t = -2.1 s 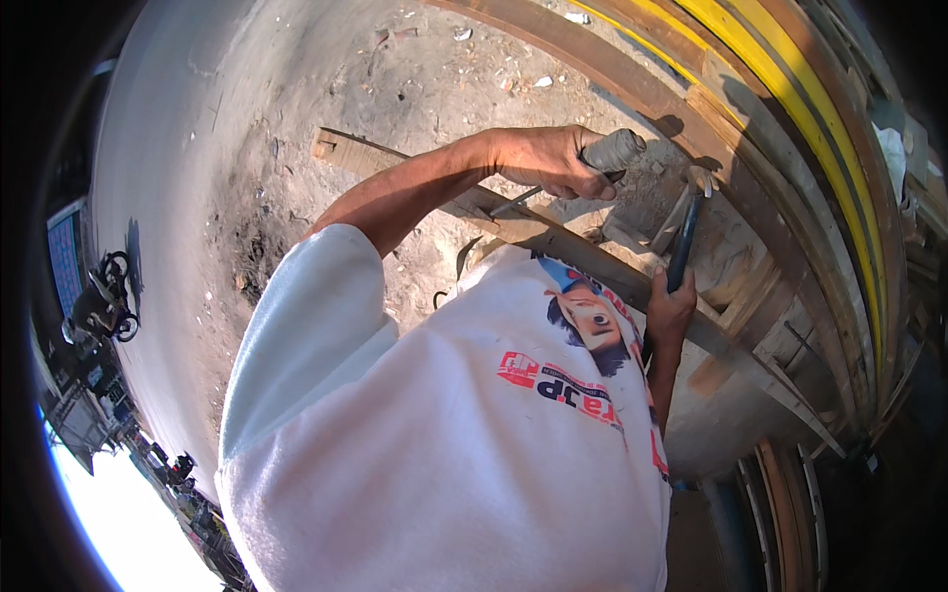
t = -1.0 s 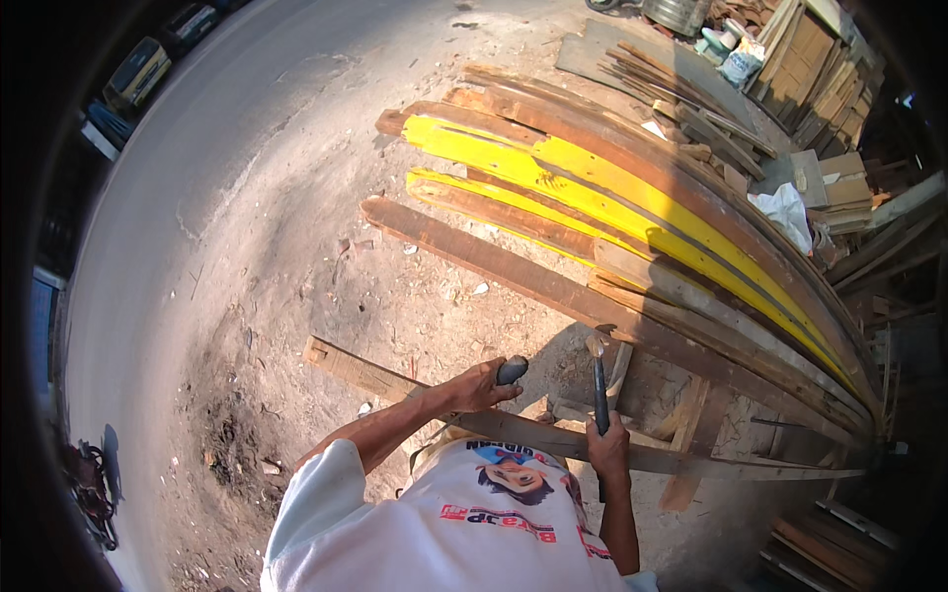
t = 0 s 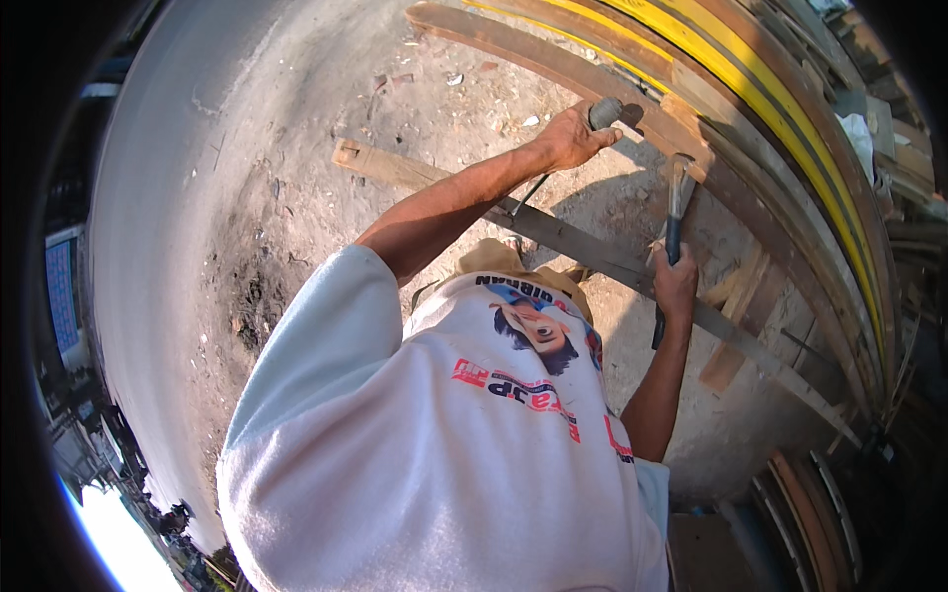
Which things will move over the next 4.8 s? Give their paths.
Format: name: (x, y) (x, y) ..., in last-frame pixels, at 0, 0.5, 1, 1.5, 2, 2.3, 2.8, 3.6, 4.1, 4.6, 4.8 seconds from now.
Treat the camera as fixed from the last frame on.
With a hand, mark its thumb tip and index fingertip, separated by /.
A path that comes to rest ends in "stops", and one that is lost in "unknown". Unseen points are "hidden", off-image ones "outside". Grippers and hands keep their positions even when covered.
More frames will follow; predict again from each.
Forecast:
claw hammer with dark pipe handle: (673, 237) (657, 228) (621, 249) (620, 240) (621, 240) (621, 241) (608, 262) (611, 177) (596, 107) (565, 82) (657, 43)
chisel with rubber-wrapped handle: (584, 130) (540, 151) (540, 156) (533, 135) (537, 143) (537, 147) (619, 203) (439, 122) (426, 89) (439, 93) (441, 91)
left hand: (621, 142)/(592, 120) (571, 159)/(560, 143) (557, 172)/(549, 166) (563, 140)/(548, 136) (555, 157)/(547, 154) (562, 163)/(550, 159) (642, 233)/(652, 193) (469, 132)/(456, 97) (456, 86)/(433, 62) (463, 95)/(442, 79) (464, 93)/(443, 76)
right hand: (658, 245)/(664, 257) (615, 263)/(659, 246) (600, 295)/(640, 265) (620, 276)/(636, 247) (623, 291)/(641, 258) (624, 291)/(643, 258) (614, 278)/(642, 248) (590, 193)/(605, 203) (574, 116)/(586, 134) (548, 91)/(568, 97) (620, 29)/(625, 56)

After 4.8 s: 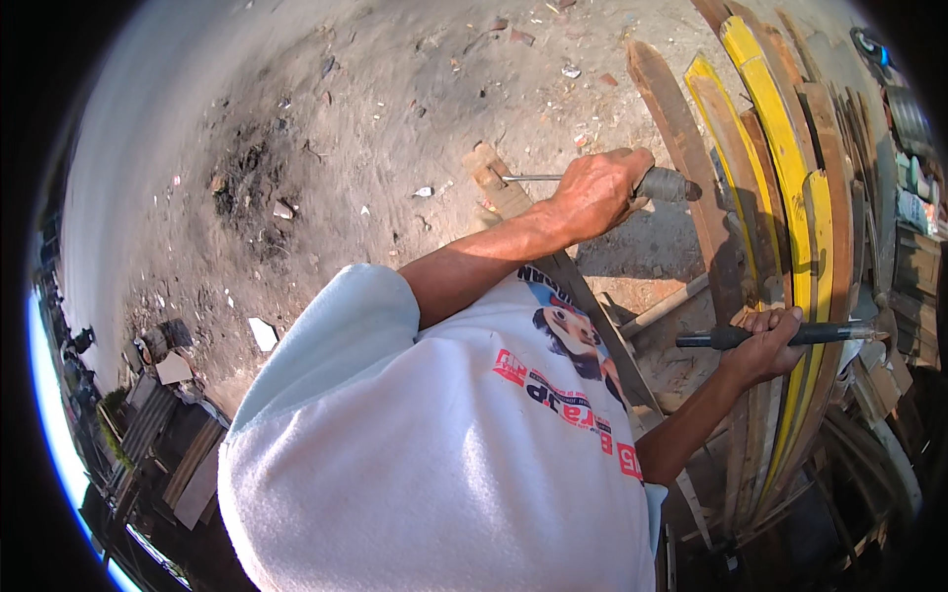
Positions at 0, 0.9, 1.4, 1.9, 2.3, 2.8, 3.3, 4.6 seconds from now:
claw hammer with dark pipe handle: (792, 334) (746, 292) (729, 283) (653, 287) (686, 302) (643, 289) (631, 297) (695, 382)
chisel with rubber-wrapped handle: (622, 182) (609, 175) (605, 178) (599, 196) (575, 203) (595, 206) (596, 211) (462, 61)
left hand: (639, 202)/(637, 173) (634, 190)/(628, 169) (631, 192)/(623, 173) (609, 217)/(608, 200) (604, 229)/(605, 208) (607, 224)/(604, 201) (602, 234)/(603, 210) (502, 84)/(484, 61)
right hand: (786, 299)/(769, 310) (724, 288)/(723, 295) (705, 282)/(712, 285) (635, 289)/(638, 300) (664, 292)/(662, 302) (637, 299)/(642, 307) (614, 307)/(620, 319) (680, 378)/(692, 342)

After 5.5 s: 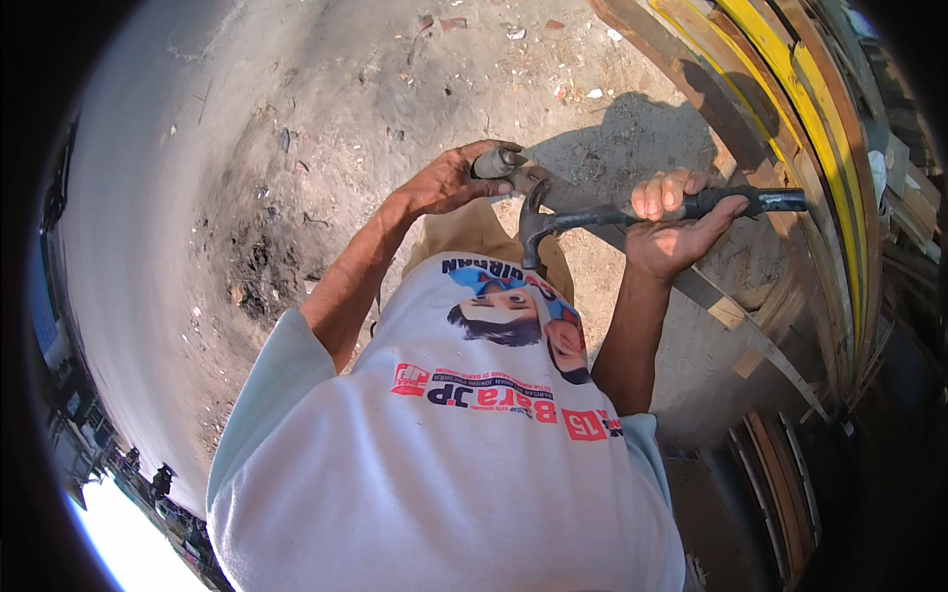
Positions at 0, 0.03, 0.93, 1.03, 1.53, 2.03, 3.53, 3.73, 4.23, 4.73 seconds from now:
claw hammer with dark pipe handle: (652, 212) (648, 211) (630, 176) (537, 135) (711, 342) (715, 317) (701, 402) (699, 417) (729, 403) (749, 401)
chisel with rubber-wrapped handle: (489, 166) (487, 166) (497, 167) (489, 164) (442, 146) (570, 205) (703, 377) (704, 391) (733, 379) (749, 374)
long wooden beam with one reddish-brown face: (684, 281) (684, 281) (684, 281) (684, 281) (684, 281) (684, 281) (684, 281) (748, 323) (724, 304) (726, 279)
left hand: (513, 189)/(518, 153) (510, 191)/(518, 153) (508, 193)/(529, 163) (495, 180)/(516, 158) (487, 166)/(478, 126) (579, 234)/(605, 203) (688, 381)/(722, 348) (682, 304)/(728, 282) (669, 285)/(695, 262) (698, 290)/(742, 257)
right hand: (753, 210)/(695, 189) (751, 208)/(693, 187) (600, 109)/(585, 153) (488, 100)/(524, 115) (776, 350)/(747, 343) (772, 332)/(750, 331) (706, 389)/(709, 386) (703, 403)/(703, 403) (734, 388)/(730, 390) (750, 385)/(749, 384)

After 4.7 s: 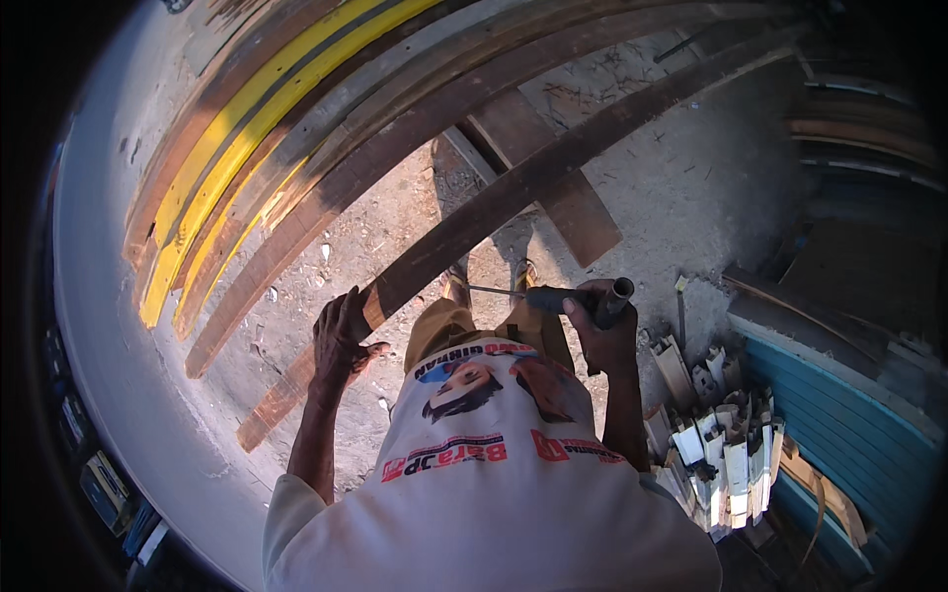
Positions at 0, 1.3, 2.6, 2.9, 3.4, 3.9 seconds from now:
claw hammer with dark pipe handle: (607, 308) (578, 284) (525, 287) (514, 268) (418, 292) (160, 477)
chisel with rubber-wrapped handle: (548, 299) (511, 310) (485, 334) (440, 337) (325, 400) (233, 489)
long wooden beam with one reddish-brown face: (496, 204) (464, 247) stops
left hand: (387, 351)/(358, 286) (481, 405)/(451, 331) (515, 337)/(455, 288) (472, 334)/(429, 311) (328, 392)/(324, 380) (221, 493)/(224, 478)
right hand: (567, 305)/(579, 294) (540, 297)/(540, 270) (503, 327)/(491, 304) (484, 307)/(469, 292) (396, 336)/(424, 296) (192, 519)/(190, 508)

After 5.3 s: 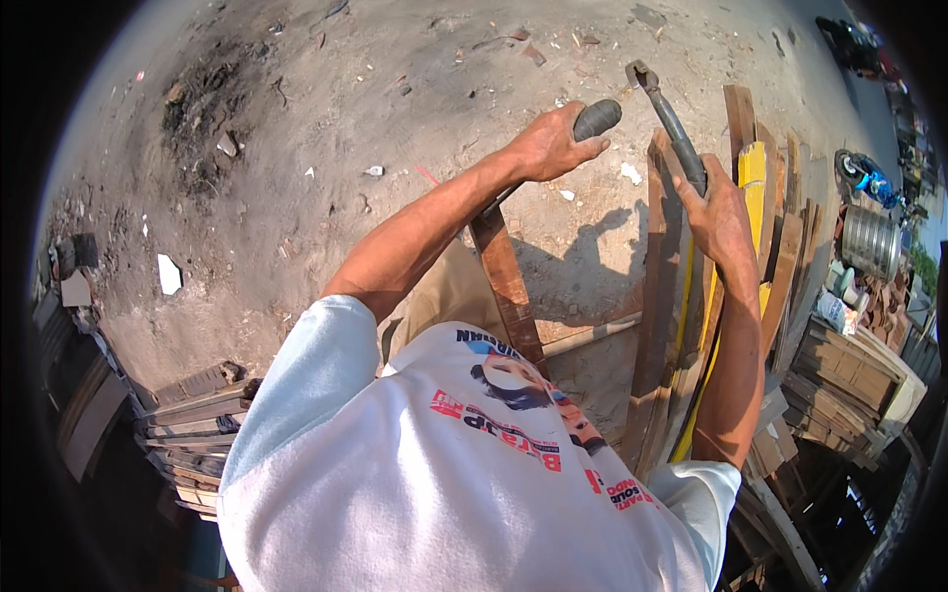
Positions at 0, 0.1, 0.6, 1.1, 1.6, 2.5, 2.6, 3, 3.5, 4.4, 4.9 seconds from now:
claw hammer with dark pipe handle: (683, 148) (741, 133) (682, 159) (667, 153) (699, 156) (629, 216) (621, 247) (537, 319) (508, 300) (513, 303) (555, 309)
chisel with rubber-wrapped handle: (570, 136) (565, 134) (560, 135) (566, 143) (560, 145) (521, 128) (526, 126) (516, 116) (509, 117) (526, 125) (528, 100)
left hand: (605, 143)/(583, 121) (603, 144)/(580, 120) (595, 148)/(570, 126) (600, 153)/(577, 132) (594, 157)/(574, 136) (552, 134)/(530, 124) (553, 136)/(536, 130) (544, 118)/(535, 90) (543, 115)/(531, 110) (560, 112)/(553, 118) (604, 77)/(579, 67)
right hand: (680, 181)/(698, 170) (724, 149)/(740, 149) (683, 190)/(695, 174) (682, 177)/(689, 159) (698, 170)/(705, 163) (628, 242)/(641, 221) (607, 263)/(620, 251) (513, 341)/(540, 319) (479, 345)/(515, 296) (488, 348)/(525, 293) (544, 321)/(561, 301)

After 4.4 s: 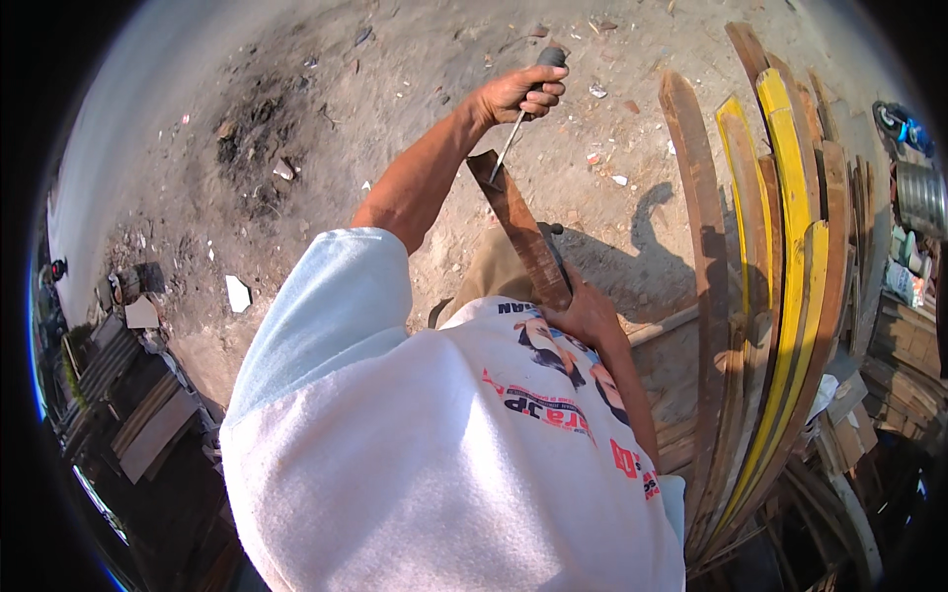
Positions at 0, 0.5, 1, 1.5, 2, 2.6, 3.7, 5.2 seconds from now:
claw hammer with dark pipe handle: (561, 269) (606, 272) (637, 203) (415, 114) (448, 124) (425, 147) (437, 109) (570, 269)
chisel with rubber-wrapped handle: (535, 89) (511, 52) (435, 236) (513, 246) hidden hidden hidden hidden
long wooden beam with one reddish-brown face: (551, 284) (551, 284) (551, 284) (551, 284) (547, 316) (542, 317) (555, 321) (557, 317)
left hand: (561, 70)/(558, 78) (563, 11)/(548, 15) (468, 227)/(450, 223) (524, 243)/(518, 223) (562, 262)/(543, 232) (555, 263)/(543, 230) (560, 258)/(539, 220) (560, 260)/(545, 218)
right hand: (539, 315)/(574, 260) (594, 282)/(613, 266) (604, 188)/(607, 187) (333, 51)/(353, 43) (356, 93)/(382, 84) (336, 113)/(350, 108) (391, 52)/(409, 60) (578, 254)/(582, 259)

